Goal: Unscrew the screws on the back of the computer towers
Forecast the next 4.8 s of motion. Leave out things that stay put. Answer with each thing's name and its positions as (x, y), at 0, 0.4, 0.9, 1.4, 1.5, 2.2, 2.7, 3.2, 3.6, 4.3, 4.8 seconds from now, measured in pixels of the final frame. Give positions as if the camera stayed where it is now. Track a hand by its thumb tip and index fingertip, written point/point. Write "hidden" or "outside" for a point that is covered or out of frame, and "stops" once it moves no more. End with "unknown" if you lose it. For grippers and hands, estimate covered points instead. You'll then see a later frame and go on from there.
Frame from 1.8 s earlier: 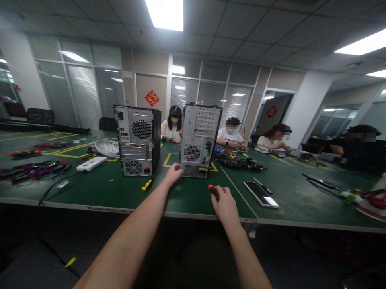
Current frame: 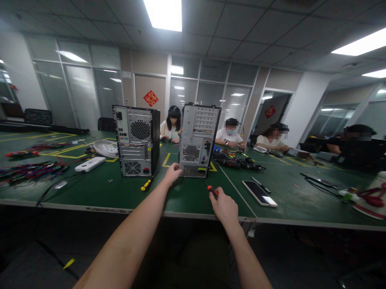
right hand: (212, 193)/(215, 195) (212, 194)/(214, 194) (212, 192)/(213, 190) (211, 193)/(214, 193) (211, 193)/(214, 193) (211, 195)/(211, 190) (209, 192)/(210, 189) (210, 190)/(212, 193) (208, 196)/(210, 192) stops

